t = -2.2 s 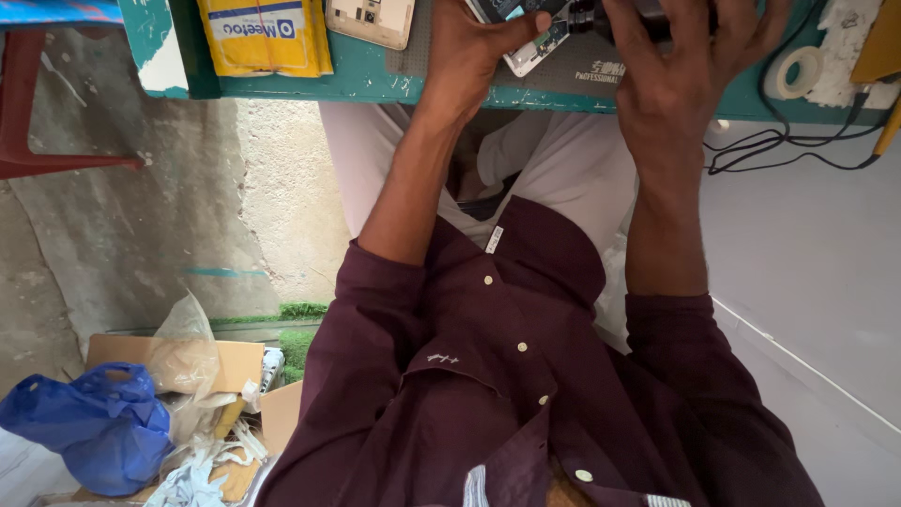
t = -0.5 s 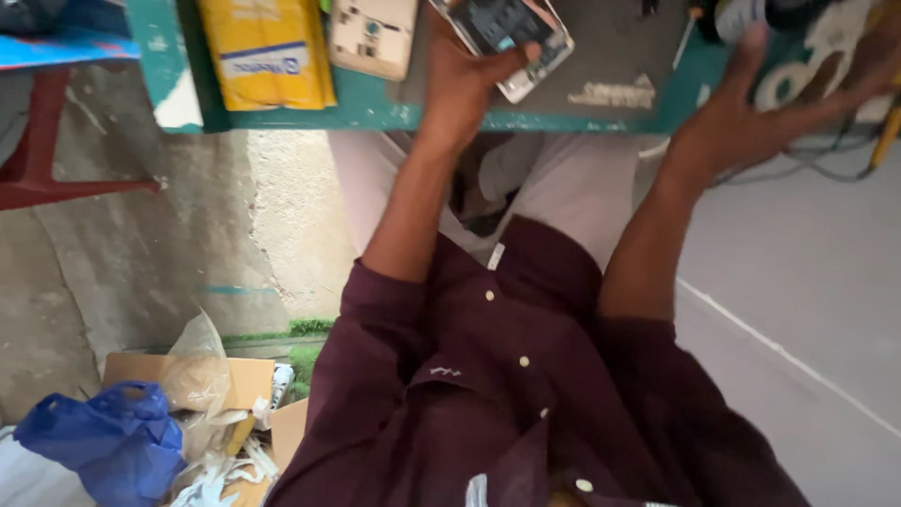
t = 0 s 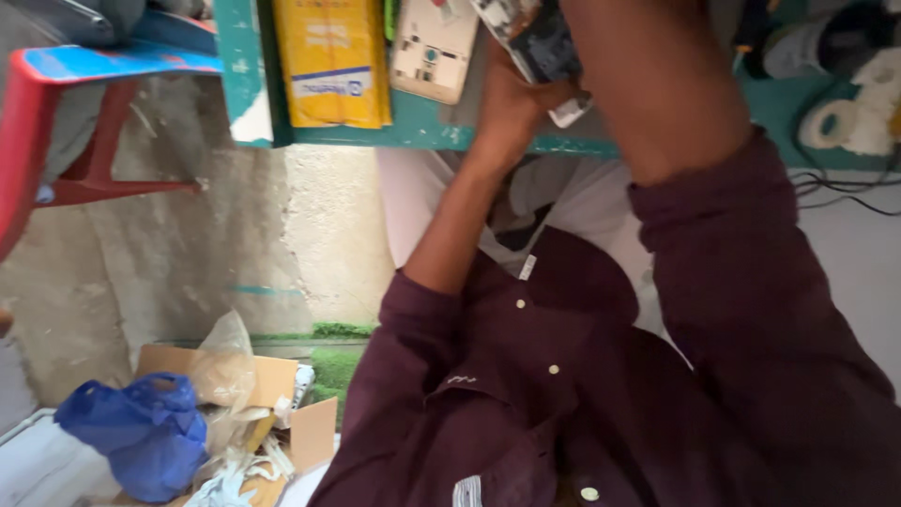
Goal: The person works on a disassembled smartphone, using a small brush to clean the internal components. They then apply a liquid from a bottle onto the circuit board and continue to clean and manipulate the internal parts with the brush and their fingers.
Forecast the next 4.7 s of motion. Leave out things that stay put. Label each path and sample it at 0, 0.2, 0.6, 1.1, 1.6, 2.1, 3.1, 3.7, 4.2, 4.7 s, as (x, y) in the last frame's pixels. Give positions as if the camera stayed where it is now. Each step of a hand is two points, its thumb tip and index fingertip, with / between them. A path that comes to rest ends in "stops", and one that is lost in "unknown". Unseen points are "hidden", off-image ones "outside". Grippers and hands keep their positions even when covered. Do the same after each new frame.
opened white smartphone: (532, 39) (527, 36) (547, 38) (551, 49) (560, 55) (557, 61) (542, 52) (547, 47) stops
green and black brush: (389, 17) (389, 17) (389, 17) (779, 139) (689, 112) (662, 69) (637, 77) (652, 74) (648, 71) hidden
left hand: (584, 82)/(562, 29) (588, 78)/(555, 19) (592, 86)/(559, 12) (589, 80)/(562, 28) (589, 79)/(575, 48) (587, 78)/(574, 55) (572, 64)/(559, 42) (572, 73)/(548, 28) (570, 66)/(540, 15) (579, 53)/(563, 30)

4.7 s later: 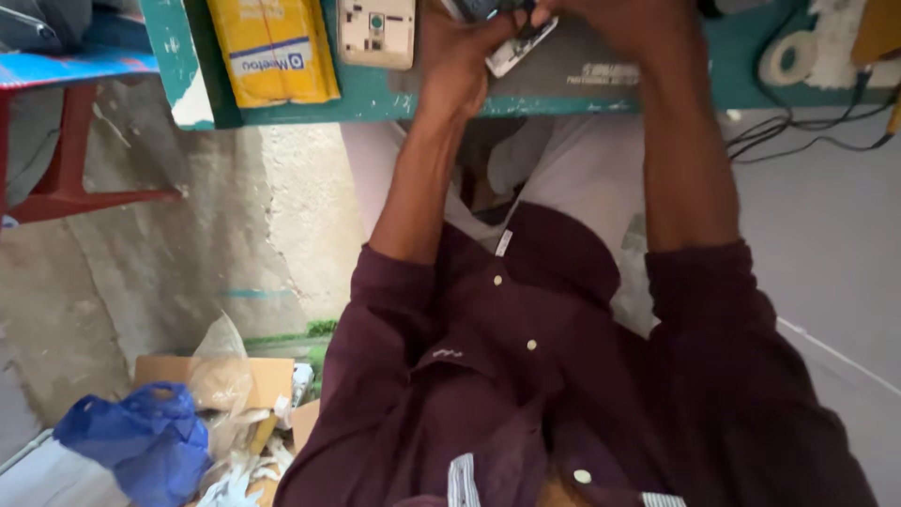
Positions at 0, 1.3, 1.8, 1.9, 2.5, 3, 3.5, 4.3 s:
opened white smartphone: (493, 8) (485, 1) (490, 6) (481, 3) (509, 9) outside stops
green and black brush: hidden (588, 11) outside (582, 17) (641, 69) (622, 158) (684, 130) (717, 66)
black bottle with white label: (735, 4) (735, 4) (735, 4) (735, 4) (735, 4) (735, 4) (724, 77) (731, 36)
left hand: (523, 12)/outside (518, 20)/outside (518, 22)/outside (518, 24)/outside (510, 26)/outside (498, 25)/outside stops
right hand: (541, 8)/(539, 20) (530, 37)/(541, 24) (542, 8)/(547, 15) (543, 18)/(543, 22) (608, 71)/(635, 47) (676, 131)/(648, 122) (689, 102)/(714, 103) (725, 74)/(753, 27)

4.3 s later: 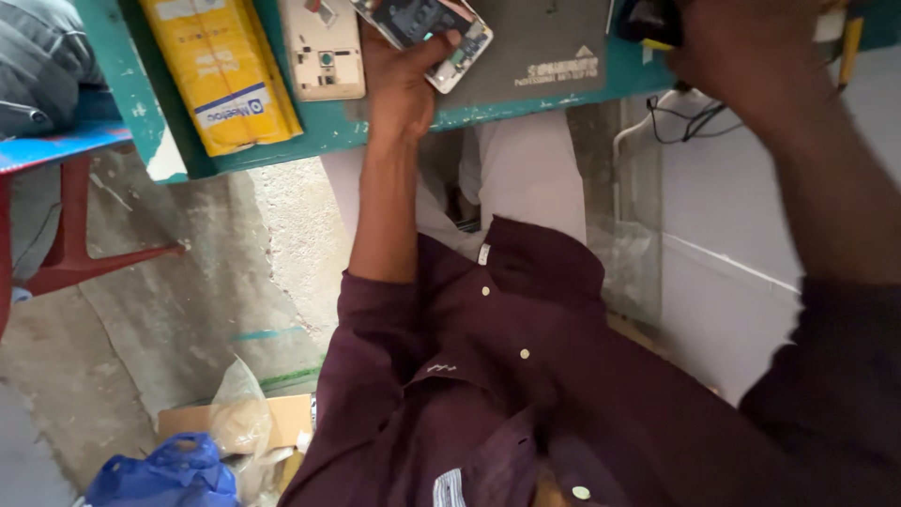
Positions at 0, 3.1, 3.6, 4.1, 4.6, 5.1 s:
opened white smartphone: (420, 20) (462, 52) (459, 50) (472, 44) outside outside
green and black brush: (664, 48) hidden (528, 35) (571, 32) (617, 30) (600, 62)
black bottle with white label: (656, 18) hidden hidden hidden outside outside
left hand: (453, 42)/outside (478, 49)/(483, 46) (475, 48)/(477, 48) (473, 44)/(469, 41) (494, 34)/outside (495, 43)/outside

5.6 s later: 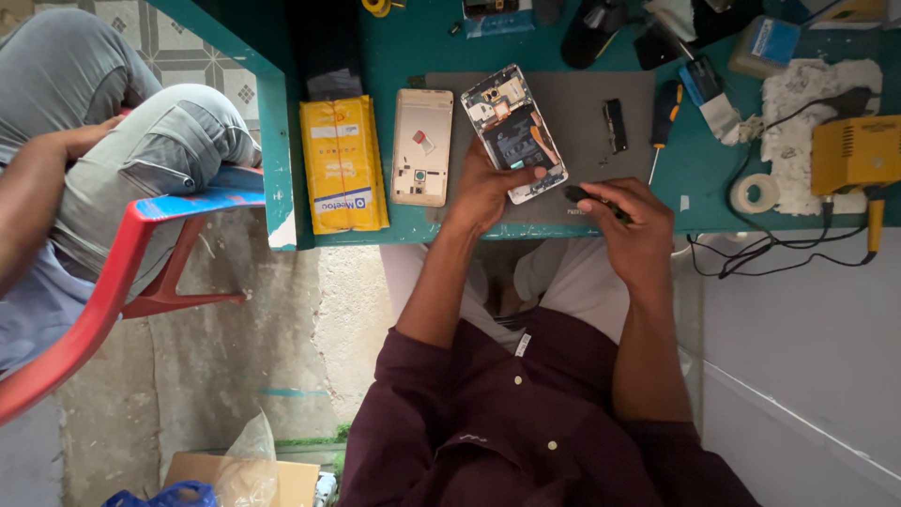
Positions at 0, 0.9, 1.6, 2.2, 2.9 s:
green and black brush: (614, 210) (622, 184) (608, 159) (611, 159) (615, 148)
right hand: (578, 204)/(585, 182) (566, 196)/(568, 177) (550, 186)/(547, 169) (548, 181)/(552, 168) (544, 176)/(544, 173)

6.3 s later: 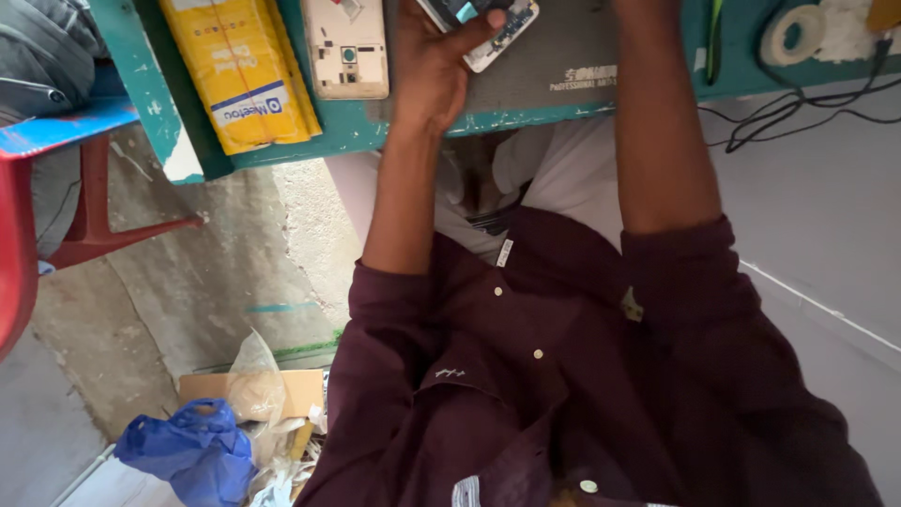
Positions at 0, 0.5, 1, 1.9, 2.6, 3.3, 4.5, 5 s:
opened white smartphone: (467, 11) (485, 20) (476, 25) (481, 31) (487, 33) (485, 36) (479, 25) outside
black bottle with white label: hidden (637, 4) (588, 30) (599, 25) (604, 22) (601, 24) hidden hidden
left hand: (499, 23)/outside (498, 18)/(484, 3) (484, 20)/(478, 11) (488, 26)/(485, 22) (491, 26)/(491, 23) (492, 28)/(490, 29) (487, 22)/(480, 14) (484, 15)/outside

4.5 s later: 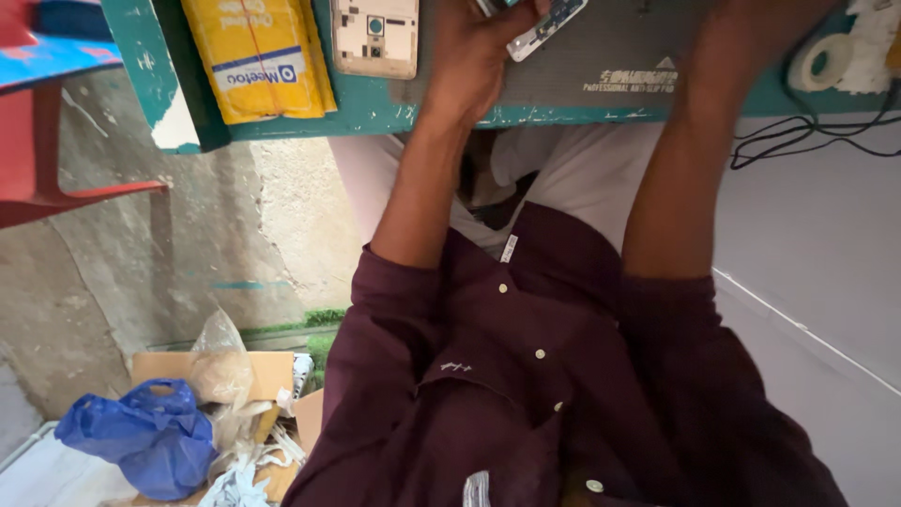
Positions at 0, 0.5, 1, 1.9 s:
opened white smartphone: (529, 8) outside outside (523, 17)
green and black brush: (758, 17) (758, 17) (724, 17) (651, 17)
left hand: (538, 7)/outside outside (536, 1)/outside (535, 13)/(533, 7)

